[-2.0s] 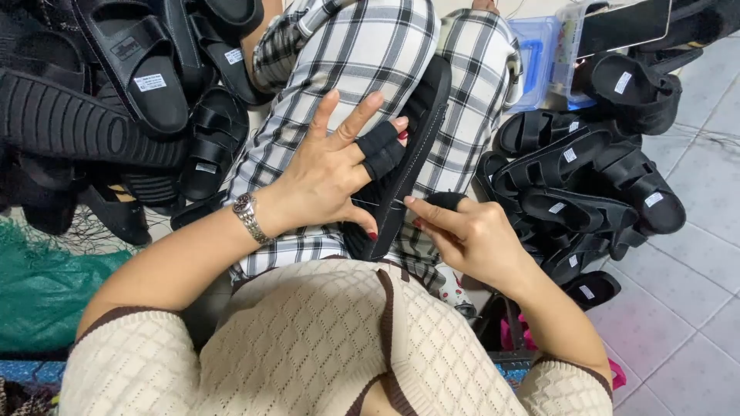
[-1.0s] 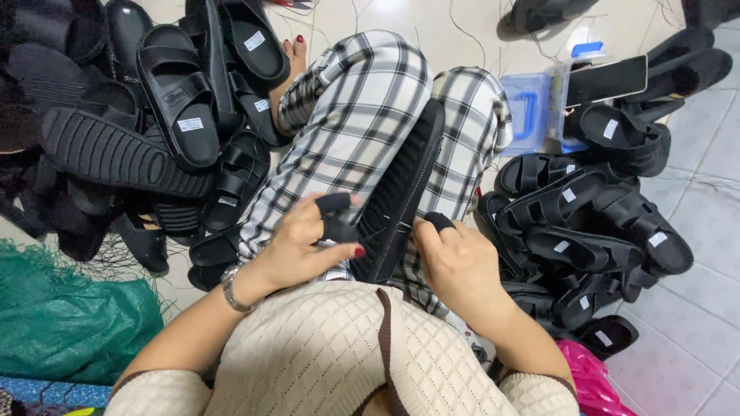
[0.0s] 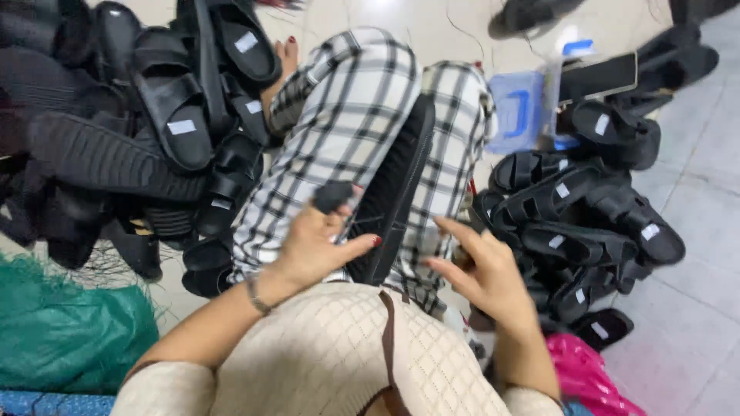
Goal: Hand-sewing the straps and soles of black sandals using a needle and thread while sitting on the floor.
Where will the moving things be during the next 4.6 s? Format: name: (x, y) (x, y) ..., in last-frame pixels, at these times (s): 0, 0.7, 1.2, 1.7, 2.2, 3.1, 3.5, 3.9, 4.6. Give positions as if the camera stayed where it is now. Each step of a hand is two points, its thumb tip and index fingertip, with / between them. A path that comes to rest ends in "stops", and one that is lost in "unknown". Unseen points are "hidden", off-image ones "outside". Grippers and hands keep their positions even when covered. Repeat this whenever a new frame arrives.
wooden-handled sewing awl: (453, 248) (464, 255) (508, 246) (437, 231) (436, 210) (440, 196) (441, 196) (441, 197) (445, 223)
thin sewing thread: (372, 222) (400, 226) (393, 217) (390, 212) (391, 209) (394, 199) (394, 200) (393, 202) (390, 209)
left hand: (382, 241)/(356, 209) (397, 261)/(387, 197) (312, 212)/(307, 205) (348, 247)/(311, 242) (377, 230)/(340, 239) (380, 236)/(336, 241) (380, 234)/(335, 241) (379, 235)/(334, 241) (350, 227)/(365, 136)
right hand: (434, 267)/(436, 225) (442, 270)/(436, 270) (508, 220)/(504, 211) (417, 227)/(416, 221) (417, 200)/(409, 206) (415, 181)/(410, 188) (419, 180)/(413, 188) (422, 182)/(415, 190) (443, 236)/(425, 203)

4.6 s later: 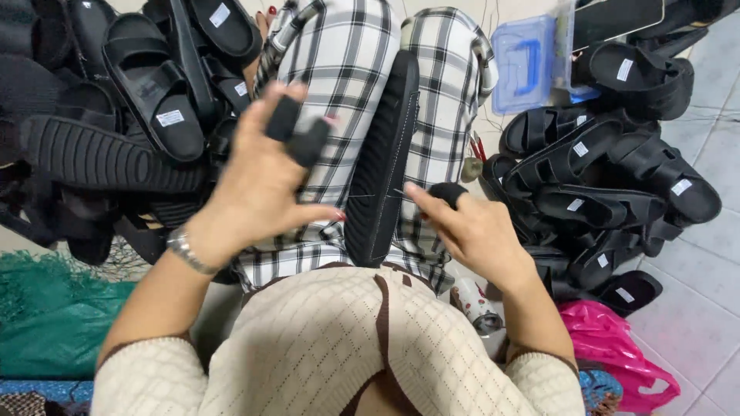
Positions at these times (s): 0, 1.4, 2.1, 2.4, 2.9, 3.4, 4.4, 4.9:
wooden-handled sewing awl: (435, 205) (424, 201) (417, 199) (418, 196) (455, 233) (430, 203) (423, 208) (422, 201)
thin sewing thread: (372, 196) (369, 201) (375, 197) (377, 194) (371, 215) (372, 206) stops
left hand: (334, 218)/(335, 122) (359, 211)/(328, 202) (366, 213)/(367, 188) (369, 200)/(367, 182) (352, 239)/(338, 180) (371, 236)/(386, 141) (379, 235)/(388, 143) (358, 229)/(361, 190)
right hand: (435, 219)/(411, 186) (412, 205)/(408, 185) (410, 200)/(401, 187) (410, 195)/(399, 185) (442, 245)/(447, 206) (432, 214)/(405, 184) (414, 207)/(402, 179) (421, 210)/(378, 174)

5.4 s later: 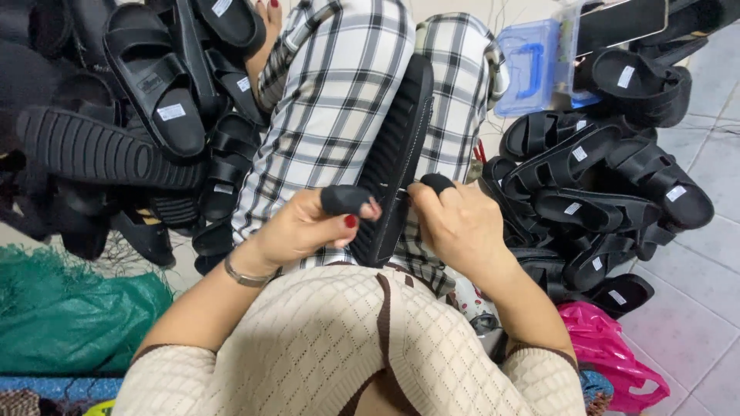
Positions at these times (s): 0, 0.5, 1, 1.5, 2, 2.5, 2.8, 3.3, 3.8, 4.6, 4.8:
wooden-handled sewing awl: (430, 195) (479, 235) (470, 220) (526, 216) (452, 209) (447, 183) (435, 181) (442, 193) (445, 189) (438, 198) (433, 196)
thin sewing thread: (383, 194) (387, 195) (398, 195) (398, 181) (393, 189) (393, 183) (388, 183) (375, 185) (377, 185) (379, 194) (385, 194)
left hand: (358, 219)/(374, 204) (385, 218)/(371, 176) (392, 226)/(383, 166) (313, 177)/(296, 176) (355, 233)/(360, 236) (372, 207)/(336, 224) (363, 217)/(327, 242) (336, 185)/(322, 109) (370, 217)/(397, 118) (373, 207)/(357, 193) (358, 212)/(370, 202)
right hand: (421, 198)/(414, 186) (473, 242)/(447, 211) (435, 238)/(438, 237) (514, 183)/(508, 180) (428, 204)/(422, 205) (420, 172)/(419, 184) (408, 168)/(407, 179) (435, 202)/(414, 173) (445, 200)/(414, 169) (427, 195)/(423, 178) (424, 203)/(422, 195)

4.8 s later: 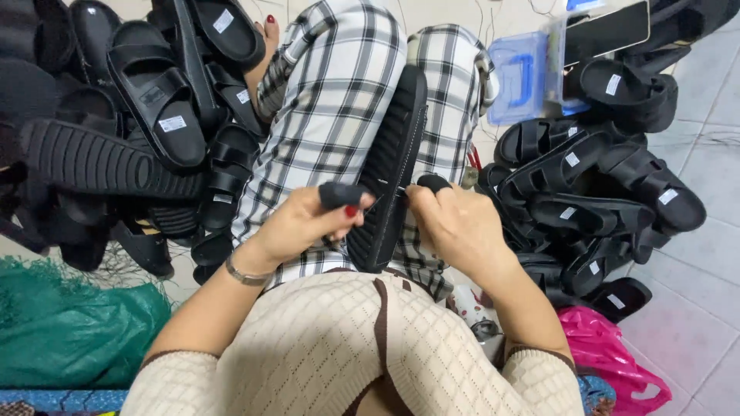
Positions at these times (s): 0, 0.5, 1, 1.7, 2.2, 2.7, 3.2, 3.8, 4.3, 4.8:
wooden-handled sewing awl: (428, 196) (436, 217) (440, 217) (437, 205) (478, 204) (446, 206) (492, 219) (453, 234) (470, 232) (467, 222)
thin sewing thread: (380, 195) (387, 197) (386, 186) (383, 185) (392, 185) (400, 192) (398, 187) (397, 189) (400, 191) (421, 196)
left hand: (354, 213)/(365, 203) (387, 227)/(368, 220) (328, 179)/(324, 152) (365, 204)/(354, 174) (275, 158)/(253, 112) (390, 232)/(383, 164) (371, 217)/(340, 152) (381, 215)/(376, 162) (387, 218)/(379, 162) (403, 204)/(407, 192)
right hand: (420, 204)/(417, 196) (434, 214)/(408, 194) (417, 210)/(415, 200) (432, 192)/(423, 185) (437, 202)/(456, 161) (426, 200)/(421, 198) (473, 223)/(470, 196) (418, 229)/(417, 226) (435, 227)/(433, 223) (427, 218)/(427, 217)

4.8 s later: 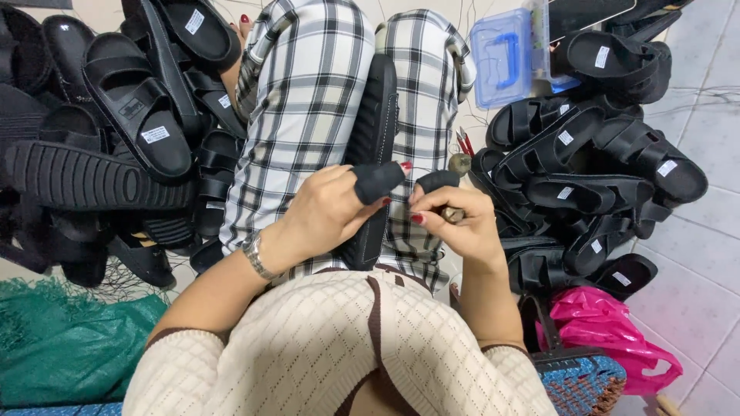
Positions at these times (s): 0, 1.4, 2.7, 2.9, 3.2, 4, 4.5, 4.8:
black sandal with ribbed sole: (371, 157) (371, 157) (371, 157) (371, 157) (368, 152) (366, 171) (367, 165) (365, 164)
wooden-handled sewing awl: (451, 214) (428, 206) (442, 158) (412, 155) (385, 149) (422, 200) (420, 188) (418, 192)
thin sewing thread: (402, 191) (378, 183) (382, 175) (369, 184) (365, 187) (358, 195) stops
left hand: (384, 200)/(387, 188) (355, 190)/(344, 151) (347, 227)/(317, 251) (359, 238)/(317, 237) (378, 252)/(335, 224) (334, 213)/(314, 111) (357, 224)/(366, 119) (360, 220)/(369, 126)
right hand: (411, 213)/(411, 211) (426, 189)/(405, 173) (416, 141)/(416, 154) (367, 151)/(435, 80) (364, 133)/(409, 61) (417, 210)/(393, 183) (422, 204)/(388, 178) (421, 218)/(387, 176)

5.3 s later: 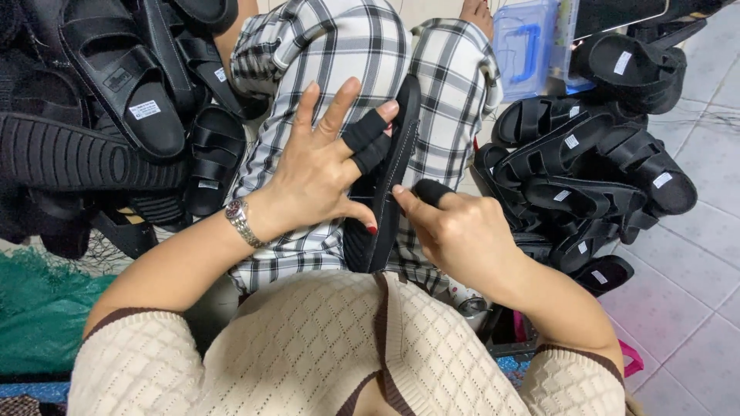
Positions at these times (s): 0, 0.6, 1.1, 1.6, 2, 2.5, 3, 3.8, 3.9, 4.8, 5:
wooden-handled sewing awl: (423, 205) (428, 210) (489, 251) (469, 230) (437, 234) (550, 220) (449, 222) (444, 187) (466, 178) (508, 180) (455, 195)
thin sewing thread: (373, 201) (378, 205) (387, 208) (392, 209) (388, 206) (385, 188) (392, 205) (401, 197) (398, 194) (404, 188) (404, 188)
left hand: (375, 226)/(394, 131) (358, 228)/(373, 208) (387, 231)/(371, 175) (387, 236)/(386, 180) (368, 211)/(365, 203) (299, 183)/(279, 191) (361, 247)/(326, 236) (363, 236)/(331, 261) (341, 235)/(313, 261) (310, 187)/(273, 108) (371, 228)/(394, 127)
right hand: (425, 219)/(403, 187) (420, 214)/(418, 206) (498, 271)/(462, 223) (440, 249)/(436, 248) (427, 233)/(414, 206) (537, 172)/(543, 171) (426, 217)/(423, 207) (409, 170)/(407, 176) (434, 171)/(433, 176) (491, 170)/(481, 156) (452, 201)/(433, 174)

